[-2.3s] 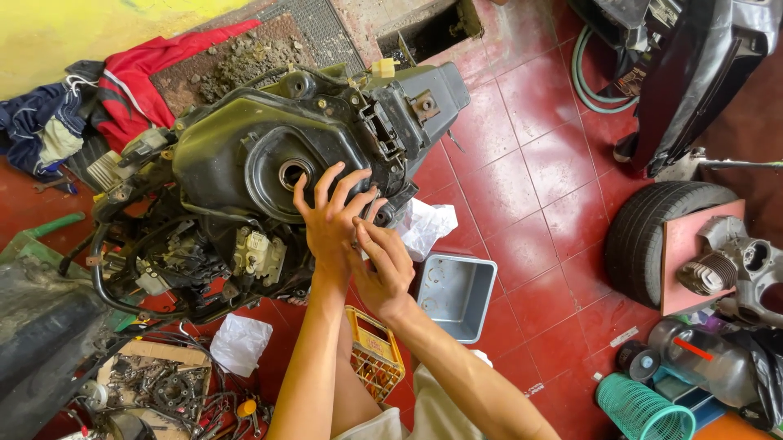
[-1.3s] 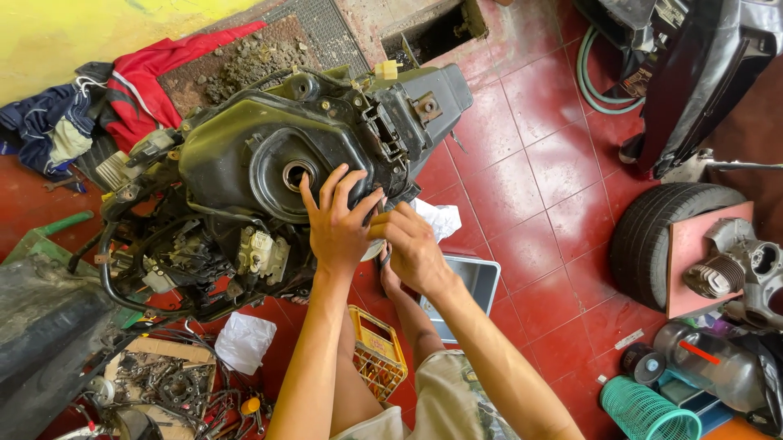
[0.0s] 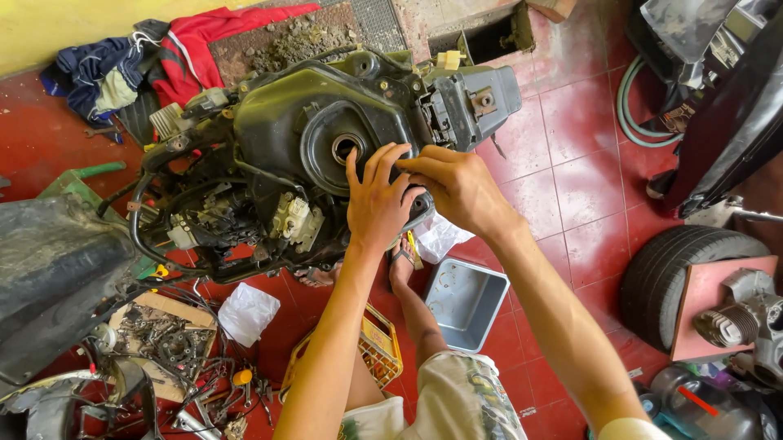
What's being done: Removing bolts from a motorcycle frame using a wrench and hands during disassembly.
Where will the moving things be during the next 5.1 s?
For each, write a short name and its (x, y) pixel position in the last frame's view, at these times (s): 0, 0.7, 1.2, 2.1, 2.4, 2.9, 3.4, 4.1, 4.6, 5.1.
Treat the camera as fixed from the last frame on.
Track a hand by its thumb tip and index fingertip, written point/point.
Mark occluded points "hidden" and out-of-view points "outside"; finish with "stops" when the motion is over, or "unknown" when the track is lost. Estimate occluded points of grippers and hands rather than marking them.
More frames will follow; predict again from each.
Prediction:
metal wrench: (404, 170) (417, 205) (419, 200) (420, 199) (481, 238) (476, 253) (437, 202) (467, 197) (480, 197) (480, 193)
small metal bolt: hidden hidden hidden (418, 183) (418, 183) (418, 183) (418, 183) (416, 180) (416, 195) (416, 210)
left hand: (422, 184)/(407, 181) (425, 182)/(416, 178) (424, 184)/(414, 175) (423, 181)/(406, 190) (419, 185)/(420, 179) (422, 185)/(409, 179) (390, 167)/(377, 137) (386, 168)/(374, 139) stops
right hand: (407, 175)/(402, 172) (400, 232)/(415, 213) (432, 223)/(402, 213) (430, 220)/(408, 202) (486, 250)/(493, 238) (504, 256)/(489, 243) (413, 194)/(433, 183) (410, 188)/(421, 180) (418, 185)/(419, 187) (416, 187)/(416, 189)

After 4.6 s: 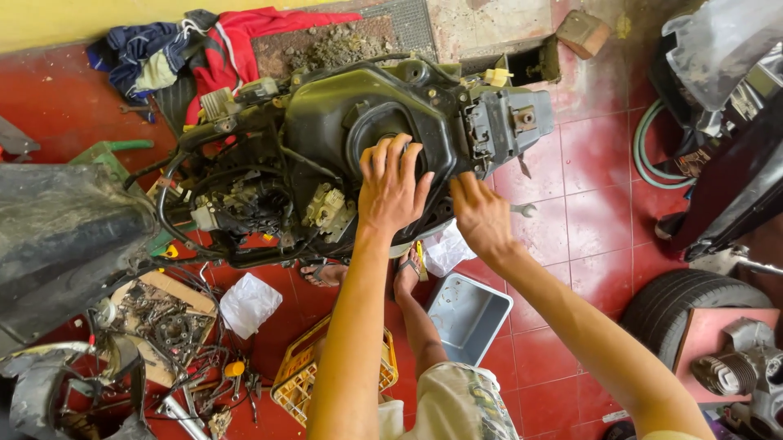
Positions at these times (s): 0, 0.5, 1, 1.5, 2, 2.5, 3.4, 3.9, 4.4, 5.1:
metal wrench: (511, 209) (511, 205) (467, 237) (496, 284) (523, 329) (549, 373) (546, 99) (468, 79) stops
small metal bolt: (451, 199) (449, 214) (447, 228) hidden hidden hidden hidden hidden hidden hidden
small metal bolt: (432, 93) (432, 93) (432, 93) (432, 93) (432, 93) hidden hidden hidden (450, 79) (451, 81)
left hand: (431, 171)/(420, 144) (430, 172)/(419, 146) (431, 172)/(420, 147) (432, 173)/(421, 149) (441, 156)/(428, 130) (451, 171)/(445, 120) (464, 159)/(454, 107) (440, 113)/(402, 93) (439, 112)/(401, 88) (458, 105)/(402, 86)
right hand: (452, 191)/(452, 193) (450, 192)/(450, 194) (446, 240)/(446, 233) (416, 275)/(419, 278) (485, 315)/(483, 314) (573, 375)/(563, 368) (566, 103)/(544, 104) (485, 79)/(472, 79) (475, 81)/(474, 81) (480, 83)/(489, 73)

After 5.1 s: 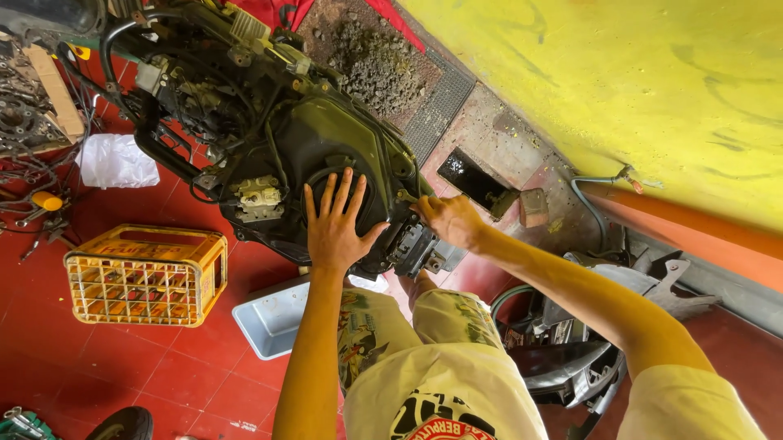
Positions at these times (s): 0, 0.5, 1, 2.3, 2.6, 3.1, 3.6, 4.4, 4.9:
metal wrench: (414, 200) (399, 182) (414, 200) (412, 199) (417, 194) (416, 191) (413, 205) (413, 196) (410, 198)
right hand: (420, 210)/(431, 210) (410, 170)/(407, 167) (426, 208)/(421, 204) (422, 212)/(414, 206) (429, 196)/(422, 198) (429, 192)/(419, 194) (423, 217)/(418, 213) (430, 204)/(419, 201) (424, 209)/(416, 203)

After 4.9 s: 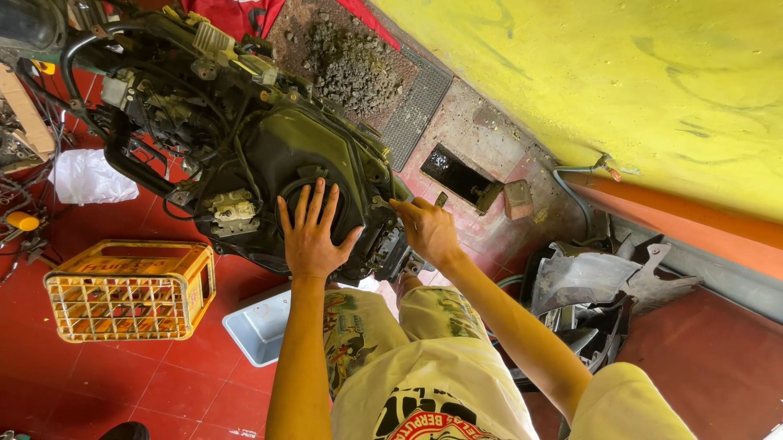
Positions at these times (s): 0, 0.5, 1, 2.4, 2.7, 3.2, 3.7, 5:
right hand: (401, 214)/(392, 208) (399, 217)/(392, 212) (410, 185)/(394, 192) (393, 220)/(388, 216) (396, 180)/(388, 186) (400, 206)/(392, 206) (398, 217)/(393, 213) (397, 204)/(389, 200)

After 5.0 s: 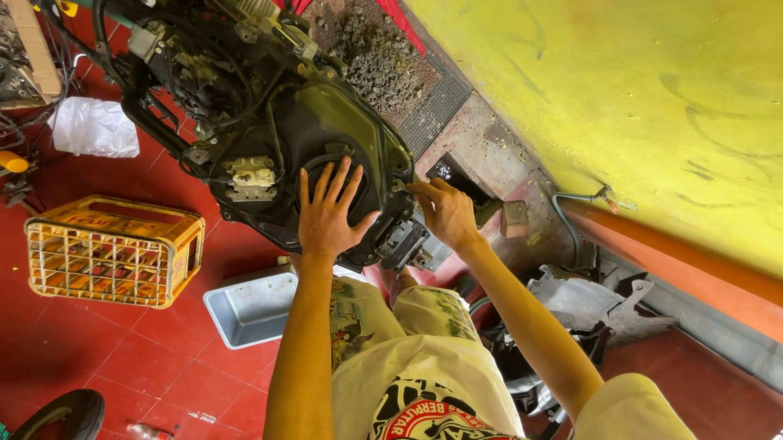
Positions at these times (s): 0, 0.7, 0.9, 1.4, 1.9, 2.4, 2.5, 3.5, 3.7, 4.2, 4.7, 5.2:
metal wrench: (406, 187) (401, 179) (401, 179) (403, 180) (398, 186) (393, 184) (396, 184) (391, 182) (393, 185) (394, 184) (396, 184) (386, 188)
right hand: (415, 195)/(407, 190) (408, 167)/(407, 173) (406, 167)/(404, 171) (389, 193)/(395, 188) stops

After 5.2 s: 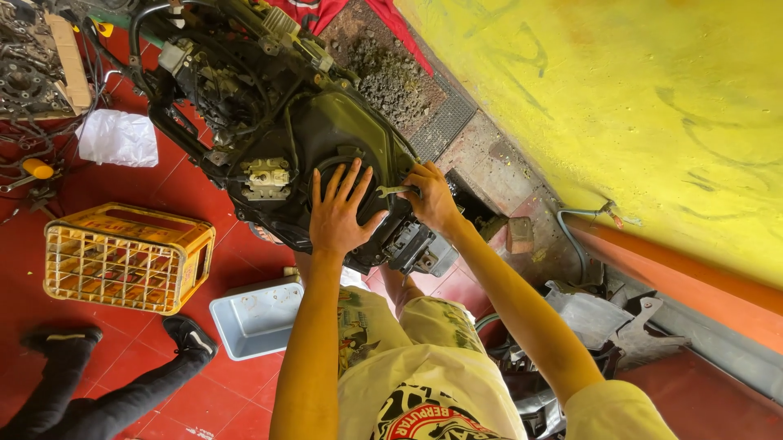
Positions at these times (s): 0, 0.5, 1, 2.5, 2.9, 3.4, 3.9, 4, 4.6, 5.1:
metal wrench: (393, 191) (416, 196) (415, 199) (410, 186) (405, 185) (408, 184) (401, 184) (399, 183) (401, 185) (394, 183)
right hand: (398, 194)/(404, 192) (429, 200)/(421, 197) (420, 211)/(417, 204) (399, 202)/(408, 189) (397, 196)/(403, 192) (395, 194)/(406, 192) (397, 192)/(403, 192) (396, 192)/(402, 189) (396, 194)/(406, 190) (398, 191)/(398, 190)

